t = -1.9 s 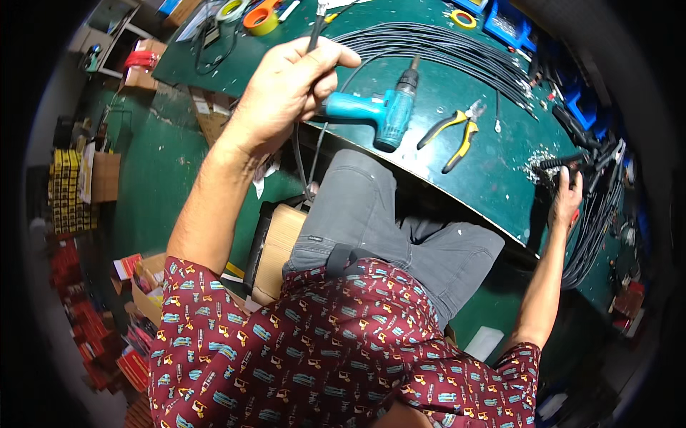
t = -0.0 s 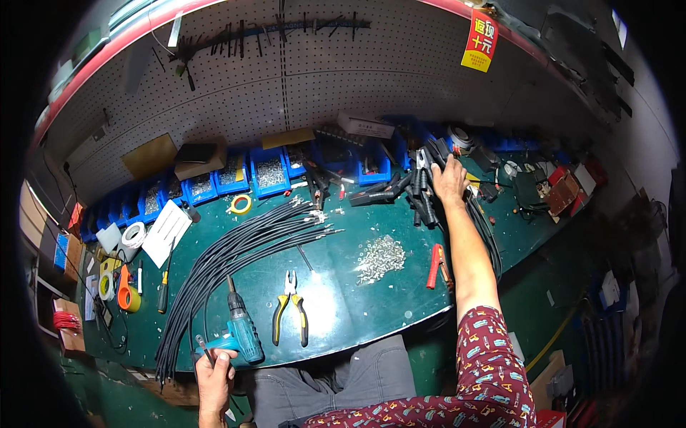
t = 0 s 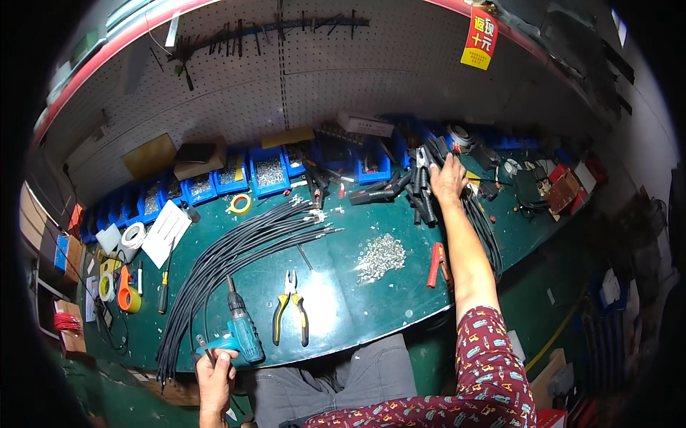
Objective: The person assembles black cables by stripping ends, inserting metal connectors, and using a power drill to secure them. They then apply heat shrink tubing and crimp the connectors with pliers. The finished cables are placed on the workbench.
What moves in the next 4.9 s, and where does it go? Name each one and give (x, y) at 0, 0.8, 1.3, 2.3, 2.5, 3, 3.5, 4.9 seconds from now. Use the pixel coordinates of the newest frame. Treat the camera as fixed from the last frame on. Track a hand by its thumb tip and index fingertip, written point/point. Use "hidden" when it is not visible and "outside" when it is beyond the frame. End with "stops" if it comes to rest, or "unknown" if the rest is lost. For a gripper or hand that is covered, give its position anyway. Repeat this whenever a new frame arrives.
black and copper alligator clamp: (372, 195) (309, 273) (287, 370) (240, 359) stops
black plastic clamp handle sleeve: hidden (328, 289) (307, 378) (316, 377) (322, 345) (319, 326) (296, 348) (198, 321)
black cable with ring terminal: (222, 391) hidden hidden hidden hidden (249, 399) (251, 400) (199, 324)
left hand: (225, 351)/(233, 357) (248, 341)/(256, 336) (290, 358)/(298, 358) (230, 285)/(246, 295) (244, 319)/(244, 324) (283, 372)/(282, 372) (293, 359)/(283, 349) (196, 327)/(185, 319)
right hand: (433, 167)/(451, 154) (321, 266)/(315, 258) (300, 344)/(297, 353) (316, 349)/(302, 354) (331, 316)/(308, 320) (336, 297)/(314, 295) (311, 331)/(288, 327) (321, 311)/(322, 311)

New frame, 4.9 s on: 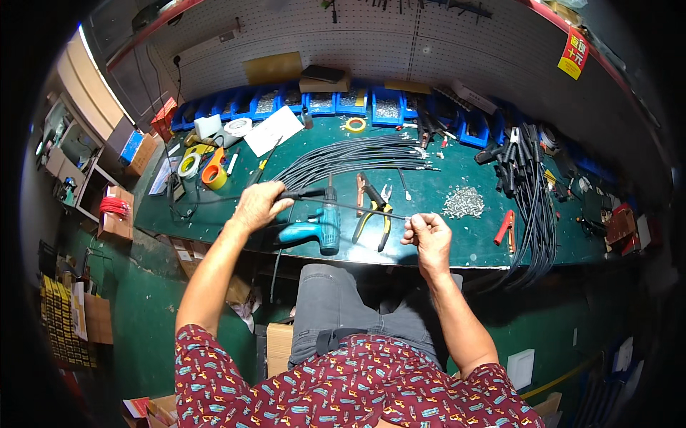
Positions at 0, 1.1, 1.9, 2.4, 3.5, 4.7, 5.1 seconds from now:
black and copper alligator clamp: (366, 194) (386, 178) (398, 199) (397, 195) (394, 211) (384, 194) (382, 193)
black plastic clamp handle sleeve: (299, 194) (304, 218) stops
black cable with ring terminal: (299, 197) (280, 202) stops
left hand: (290, 204)/(281, 194) (364, 214)/(367, 213) (370, 221)/(376, 205) (369, 217)/(378, 215) (369, 225)/(371, 230) (379, 214)/(382, 222) (378, 213)/(382, 220)
right hand: (415, 216)/(414, 220) (386, 191)/(390, 179) (406, 183)/(409, 190) (394, 176)/(407, 190) (416, 214)/(415, 223) (383, 211)/(381, 212) (385, 214)/(382, 212)

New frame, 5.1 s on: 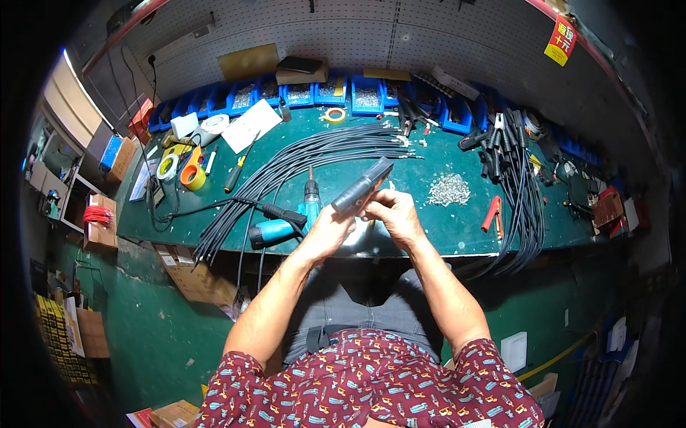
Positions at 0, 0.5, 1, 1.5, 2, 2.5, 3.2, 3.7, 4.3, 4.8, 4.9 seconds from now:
black and copper alligator clamp: (363, 186) (363, 190) (365, 190) (361, 180) (371, 187) (379, 182) (382, 178) (394, 215) (364, 199) (357, 184) (361, 184)
black cable with ring terminal: (252, 202) (250, 203) (251, 203) (247, 205) (248, 209) (247, 212) (248, 213) (262, 203) (271, 196) stops
small silver screw: hidden hidden hidden hidden hidden hidden hidden hidden hidden (436, 171) (422, 171)
left hand: (360, 205)/(364, 212) (360, 205)/(365, 209) (360, 206)/(363, 208) (361, 201)/(366, 211) (369, 206)/(376, 208) (371, 205)/(383, 206) (375, 209)/(380, 204) (370, 220)/(370, 216) (360, 220)/(362, 217) (360, 204)/(362, 201) (362, 203)/(363, 201)
right hand: (367, 205)/(364, 204) (368, 207)/(365, 203) (369, 203)/(368, 200) (370, 199)/(363, 198) (378, 201)/(369, 197) (381, 209)/(380, 201) (383, 205)/(380, 200) (381, 214)/(383, 204) (412, 188)/(412, 183) (436, 175)/(436, 174) (422, 172)/(425, 170)

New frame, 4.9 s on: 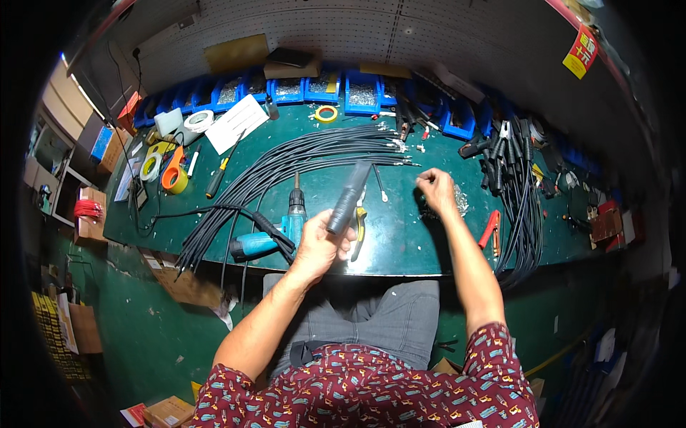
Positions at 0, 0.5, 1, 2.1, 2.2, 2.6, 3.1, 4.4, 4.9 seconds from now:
black and copper alligator clamp: (349, 199) (376, 207) (372, 207) (415, 142) (423, 135) (420, 164) (407, 185) (389, 204) (416, 206)
black plastic clamp handle sleeve: (273, 231) (273, 231) (273, 231) (282, 222) (284, 217) (296, 237) hidden hidden hidden
black cable with ring terminal: (249, 213) (245, 214) (244, 215) (251, 221) (252, 217) (265, 231) (253, 234) (248, 240) (238, 237)
teal cordless drill: (283, 232) (283, 232) (283, 232) (283, 232) (285, 236) (268, 282) (278, 264) (279, 270) (270, 255)
left hand: (350, 221)/(351, 217) (357, 227)/(357, 217) (354, 229)/(354, 218) (275, 246)/(281, 228) (279, 243)/(283, 225) (277, 303)/(279, 279) (297, 268)/(314, 270) (291, 276)/(301, 281) (272, 247)/(303, 265)
right hand: (418, 180)/(422, 178) (361, 229)/(364, 219) (357, 230)/(359, 220) (402, 155)/(390, 147) (408, 150)/(397, 141) (413, 181)/(400, 173) (403, 204)/(384, 198) (389, 218)/(369, 215) (405, 224)/(392, 211)

